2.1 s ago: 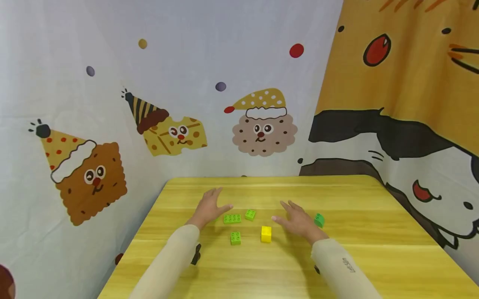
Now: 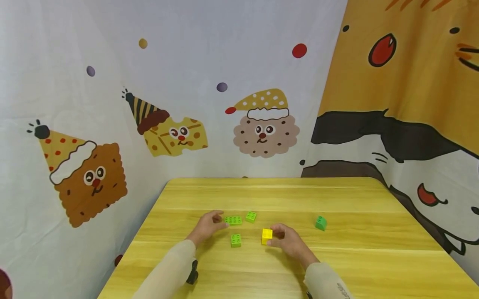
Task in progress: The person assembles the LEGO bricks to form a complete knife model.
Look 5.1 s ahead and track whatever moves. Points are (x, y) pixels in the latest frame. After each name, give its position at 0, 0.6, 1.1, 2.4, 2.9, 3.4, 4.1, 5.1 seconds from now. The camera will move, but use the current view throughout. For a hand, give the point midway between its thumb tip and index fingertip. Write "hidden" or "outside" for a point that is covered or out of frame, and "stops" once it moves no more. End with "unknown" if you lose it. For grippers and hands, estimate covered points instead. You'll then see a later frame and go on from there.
long lime green 2x4 LEGO brick: (233, 220) (233, 220) (234, 221) (238, 211) (250, 213) (255, 215) (263, 222) (267, 227)
left hand: (227, 219) (231, 220) (231, 223) (237, 214) (247, 215) (253, 218) (260, 225) (267, 230)

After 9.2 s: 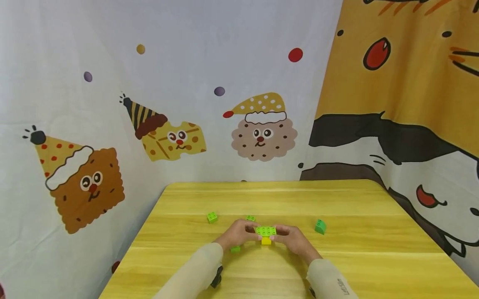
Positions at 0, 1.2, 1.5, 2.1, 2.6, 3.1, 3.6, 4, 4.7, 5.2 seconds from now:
left hand: (264, 234) (262, 233) (263, 235) (264, 235) (259, 233) (241, 219) (216, 208) (209, 213) (211, 217) (212, 219)

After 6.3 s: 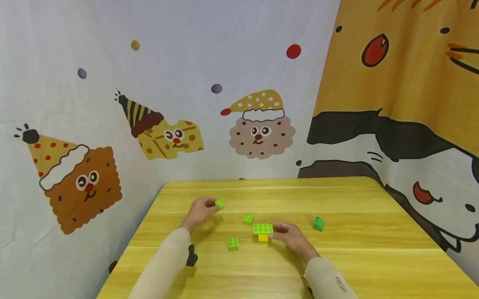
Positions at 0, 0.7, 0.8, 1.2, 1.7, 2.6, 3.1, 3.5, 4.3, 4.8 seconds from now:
small lime green 2x2 LEGO brick: (220, 203) (234, 202) (236, 203) (243, 207) (251, 212) (261, 221) (262, 222) stops
left hand: (221, 206) (235, 205) (237, 205) (244, 209) (252, 214) (262, 222) (263, 225) stops

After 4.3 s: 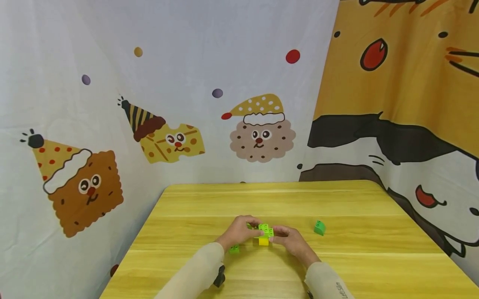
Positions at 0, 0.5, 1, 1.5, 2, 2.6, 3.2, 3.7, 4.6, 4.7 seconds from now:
left hand: (266, 230) (266, 231) (266, 230) (266, 231) (258, 226) (240, 224) (232, 241) (233, 247) stops

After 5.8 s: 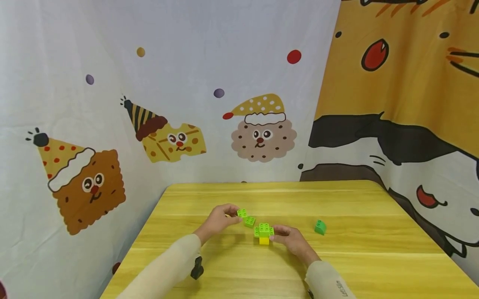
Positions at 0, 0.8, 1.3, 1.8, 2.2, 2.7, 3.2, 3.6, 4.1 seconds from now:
small lime green 2x2 LEGO brick: (242, 213) (252, 210) (258, 210) (261, 215) (264, 221) stops
left hand: (243, 217) (254, 210) (258, 211) (261, 216) (264, 222) stops

